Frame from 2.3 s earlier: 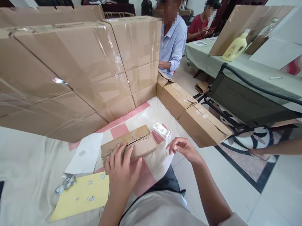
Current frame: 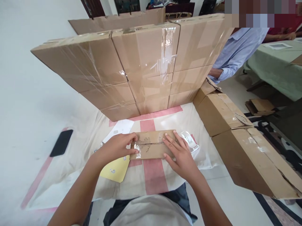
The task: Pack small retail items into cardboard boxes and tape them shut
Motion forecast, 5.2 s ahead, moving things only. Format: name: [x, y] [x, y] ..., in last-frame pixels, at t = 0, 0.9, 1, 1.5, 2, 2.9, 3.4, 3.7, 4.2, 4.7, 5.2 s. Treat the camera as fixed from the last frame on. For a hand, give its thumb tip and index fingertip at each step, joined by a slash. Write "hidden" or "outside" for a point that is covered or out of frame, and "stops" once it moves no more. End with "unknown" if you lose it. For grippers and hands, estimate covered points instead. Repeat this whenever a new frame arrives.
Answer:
small white sticker label: [125, 158] [125, 158] [125, 158] [125, 158] [125, 157] [127, 157] [124, 166] [150, 186] [183, 172] [175, 155] [172, 151]
left hand: [137, 151]/[134, 145] [120, 136]/[119, 132] [116, 146]/[114, 142] [123, 159]/[125, 156] [124, 159]/[124, 160] [125, 159]/[125, 160] [126, 164]/[123, 164] [147, 184]/[143, 181] [152, 173]/[153, 167] [148, 152]/[152, 138] [148, 151]/[151, 139]
right hand: [166, 153]/[162, 140] [166, 152]/[162, 138] [165, 151]/[162, 138] [165, 152]/[162, 139] [164, 153]/[162, 141] [165, 153]/[162, 141] [168, 157]/[167, 148] [153, 189]/[152, 183] [184, 174]/[180, 175] [177, 156]/[177, 158] [169, 152]/[175, 148]

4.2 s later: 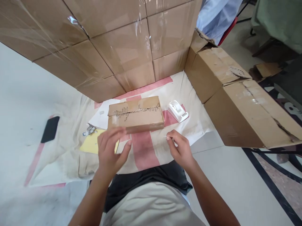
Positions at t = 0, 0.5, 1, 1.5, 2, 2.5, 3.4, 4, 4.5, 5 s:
taped brown cardboard box: [250, 113] [250, 113] [250, 113] [250, 113] [250, 113] [250, 113] [250, 113] [250, 113] [250, 118] [228, 90]
taped brown cardboard box: [216, 73] [216, 73] [216, 73] [216, 73] [216, 73] [216, 73] [216, 73] [216, 73] [216, 73] [206, 55]
small white sticker label: [167, 137] [163, 121] [159, 117] [158, 119] hidden hidden hidden [156, 124] [156, 125] hidden
left hand: [131, 140]/[128, 132] [128, 122]/[132, 107] [128, 120]/[132, 109] [128, 121]/[132, 109] [127, 120]/[133, 108] [126, 117]/[133, 108] [126, 114]/[130, 110] [123, 115]/[128, 111] stops
right hand: [168, 138]/[165, 140] [162, 124]/[163, 126] [155, 122]/[161, 118] [154, 128]/[161, 118] [155, 124]/[161, 119] [156, 126]/[159, 122] [155, 122]/[163, 121] [151, 146]/[166, 114] [237, 148]/outside [215, 112]/[268, 100]

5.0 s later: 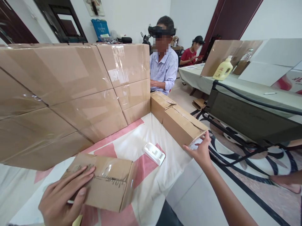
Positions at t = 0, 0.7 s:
taped brown cardboard box: [184, 126] [168, 115]
taped brown cardboard box: [161, 104] [153, 96]
right hand: [183, 145]/[207, 129] [136, 202]/[142, 160]

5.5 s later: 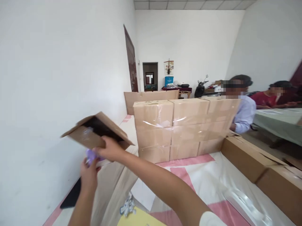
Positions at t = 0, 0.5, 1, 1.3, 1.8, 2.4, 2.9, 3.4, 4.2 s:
cardboard box with loose flaps: [97, 133] outside [207, 215] [210, 219] [205, 216] [197, 212] [201, 210] [206, 205] [199, 195]
purple tissue pack: [92, 156] [123, 165] [168, 178] [208, 189] [209, 195] [201, 190] [200, 188] [210, 188] [207, 188]
right hand: [91, 153]/[98, 145] outside outside outside outside [221, 186]/[213, 161] [221, 185]/[221, 190] [239, 181]/[226, 183] [232, 182]/[225, 183]

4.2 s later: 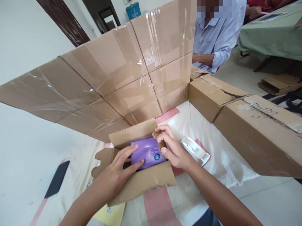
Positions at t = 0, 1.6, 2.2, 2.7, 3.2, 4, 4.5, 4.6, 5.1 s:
cardboard box with loose flaps: [136, 164] [140, 156] [140, 153] [137, 157] stops
purple tissue pack: [147, 153] [139, 151] hidden hidden hidden hidden hidden hidden hidden
left hand: [130, 166]/[145, 161] [116, 171]/[111, 156] [143, 174]/[145, 166] [203, 164]/[196, 144] [202, 164]/[196, 144] [201, 164]/[196, 145] [202, 163]/[197, 146] stops
right hand: [161, 147]/[160, 147] [160, 136]/[159, 135] [158, 140]/[156, 129] [208, 150]/[204, 153] [196, 151]/[206, 159] [193, 154]/[216, 165] [199, 161]/[218, 173] [199, 162]/[219, 174] [203, 163]/[220, 177]

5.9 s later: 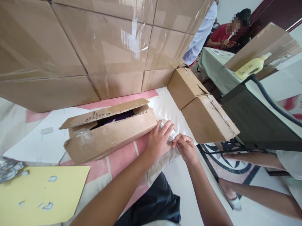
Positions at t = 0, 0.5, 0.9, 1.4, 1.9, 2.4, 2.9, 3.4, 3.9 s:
left hand: [173, 139]/[174, 126] [173, 139]/[174, 125] [173, 140]/[172, 122] [170, 140]/[171, 123] [171, 140]/[172, 123] [172, 140]/[172, 123] [170, 144]/[178, 135] [145, 181]/[149, 176] [101, 205]/[105, 209]
right hand: [176, 137]/[183, 148] [177, 138]/[183, 148] [177, 138]/[182, 148] [177, 139]/[180, 147] [178, 141]/[179, 148] [178, 142]/[178, 147] [185, 149]/[188, 163] [146, 194]/[157, 197] [102, 225]/[120, 220]

